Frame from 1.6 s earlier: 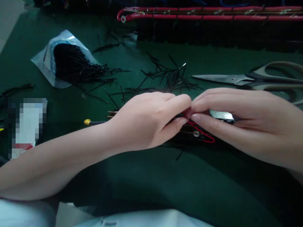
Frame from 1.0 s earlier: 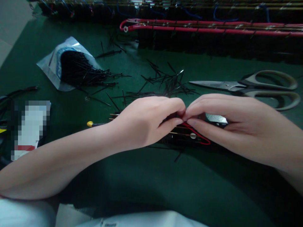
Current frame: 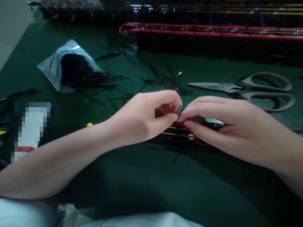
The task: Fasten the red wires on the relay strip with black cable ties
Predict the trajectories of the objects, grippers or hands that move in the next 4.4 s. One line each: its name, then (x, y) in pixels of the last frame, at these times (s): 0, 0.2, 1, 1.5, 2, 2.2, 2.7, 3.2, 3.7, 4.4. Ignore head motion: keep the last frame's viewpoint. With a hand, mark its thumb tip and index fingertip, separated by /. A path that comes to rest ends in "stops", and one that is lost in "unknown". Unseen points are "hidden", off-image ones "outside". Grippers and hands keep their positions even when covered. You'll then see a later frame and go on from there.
black relay strip with red wires and brass rods: (192, 137) (192, 137) (192, 137) (192, 137) (192, 137) (192, 137) (192, 137) (192, 137) (192, 137) (212, 135)
black cable tie: (179, 110) (178, 110) (172, 108) (172, 108) (172, 108) (172, 108) (172, 108) hidden hidden hidden
black cable tie: hidden hidden hidden (150, 95) (151, 96) (152, 95) (157, 99) (176, 110) (182, 104) (207, 98)
left hand: (172, 114)/(175, 118) (173, 112)/(175, 118) (152, 88)/(158, 86) (145, 94)/(148, 93) (144, 91)/(148, 92) (146, 89)/(148, 94) (162, 75)/(159, 77) (171, 92)/(164, 94) (167, 93)/(165, 99) (189, 134)/(184, 120)
right hand: (186, 122)/(178, 125) (186, 121)/(178, 127) (185, 120)/(178, 128) (185, 120)/(178, 128) (186, 120)/(178, 128) (186, 120)/(179, 128) (186, 120)/(178, 127) (182, 130)/(180, 129) (190, 107)/(186, 114) (204, 91)/(208, 95)

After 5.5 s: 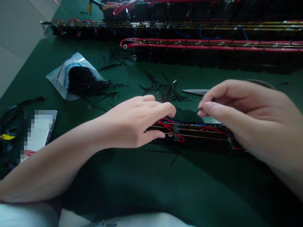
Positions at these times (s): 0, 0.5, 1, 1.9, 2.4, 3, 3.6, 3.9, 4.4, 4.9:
black relay strip with red wires and brass rods: (195, 134) (196, 134) (186, 135) stops
black cable tie: (201, 109) (191, 112) (185, 110) (188, 110) (185, 109) (187, 121) (181, 126) (182, 131) (178, 126) (175, 125)
left hand: (160, 130)/(170, 119) (174, 122)/(169, 122) (173, 113)/(169, 118) (172, 112)/(172, 115) (173, 115)/(168, 123) (166, 113)/(167, 122) (166, 114)/(163, 124) (166, 114)/(164, 124) (165, 115)/(172, 121) (165, 115)/(165, 122)
right hand: (199, 103)/(199, 111) (190, 109)/(191, 115) (188, 111)/(191, 113) (190, 108)/(200, 115) (189, 112)/(191, 113) (192, 116)/(195, 119) (184, 131)/(192, 140) (186, 131)/(195, 142) (183, 127)/(184, 135) (182, 125)/(178, 132)

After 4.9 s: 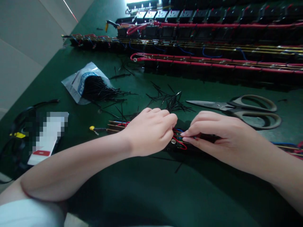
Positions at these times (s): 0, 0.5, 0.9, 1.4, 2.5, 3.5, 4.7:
black cable tie: (179, 134) (178, 131) (179, 132) (181, 135) (182, 130) (180, 134) (185, 126)
left hand: (170, 124)/(169, 130) (174, 123)/(168, 131) (174, 127)/(169, 132) (174, 127)/(176, 133) (171, 122)/(179, 127) (171, 121)/(168, 130) (181, 126)/(184, 127)
right hand: (186, 135)/(182, 140) (184, 134)/(184, 141) (186, 135)/(185, 141) (191, 135)/(185, 143) (192, 132)/(188, 136) (187, 136)/(187, 145) (188, 126)/(188, 133)

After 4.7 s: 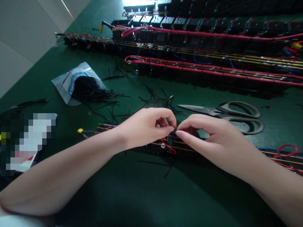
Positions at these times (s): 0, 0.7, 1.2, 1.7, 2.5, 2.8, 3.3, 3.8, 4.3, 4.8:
left hand: (171, 129)/(173, 130) (170, 129)/(172, 132) (170, 129)/(172, 132) (170, 128)/(174, 126) (174, 129)/(174, 131) (174, 130)/(174, 133) (170, 133)/(173, 136) (168, 134)/(169, 137) (174, 134)/(173, 134) (169, 127)/(170, 129)
right hand: (177, 130)/(178, 137) (177, 130)/(178, 136) (175, 129)/(178, 134) (176, 128)/(177, 134) (179, 129)/(177, 133) (180, 129)/(177, 134) (185, 129)/(181, 135) (187, 124)/(187, 132) (183, 125)/(183, 130) (178, 129)/(177, 134)

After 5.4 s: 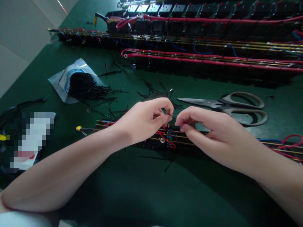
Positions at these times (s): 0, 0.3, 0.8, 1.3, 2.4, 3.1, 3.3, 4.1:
left hand: (169, 118)/(171, 118) (170, 121)/(169, 122) (168, 112)/(164, 113) (172, 112)/(166, 114) (163, 122)/(168, 121) (165, 113)/(166, 111) (168, 115)/(164, 113) (141, 100)/(136, 101)
right hand: (183, 124)/(177, 130) (184, 124)/(179, 131) (184, 125)/(177, 131) (179, 125)/(170, 133) (179, 127)/(170, 133) (179, 127)/(171, 135) (178, 126)/(173, 137) (179, 126)/(171, 135)

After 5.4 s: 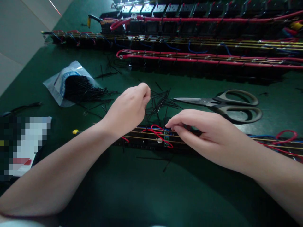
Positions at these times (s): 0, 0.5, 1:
black cable tie: (146, 111) (180, 123) (176, 118)
left hand: (142, 98)/(146, 103) (172, 118)/(173, 125) (166, 113)/(174, 118)
right hand: (175, 125)/(166, 130) (171, 126)/(178, 134) (175, 120)/(173, 128)

